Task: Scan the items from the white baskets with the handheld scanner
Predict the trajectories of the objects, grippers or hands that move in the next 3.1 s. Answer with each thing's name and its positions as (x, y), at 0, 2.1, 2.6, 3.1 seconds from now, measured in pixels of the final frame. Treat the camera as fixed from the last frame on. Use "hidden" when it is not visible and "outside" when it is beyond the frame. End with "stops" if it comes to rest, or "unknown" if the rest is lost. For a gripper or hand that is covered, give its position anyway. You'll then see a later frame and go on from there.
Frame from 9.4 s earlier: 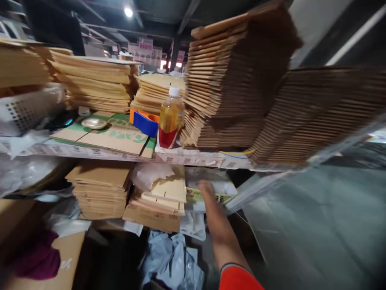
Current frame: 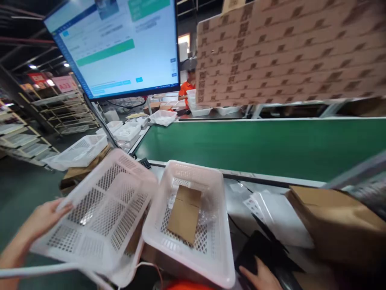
gray handheld barcode scanner: hidden hidden (237, 263) (264, 239)
white plastic basket: (96, 211) (197, 218) stops

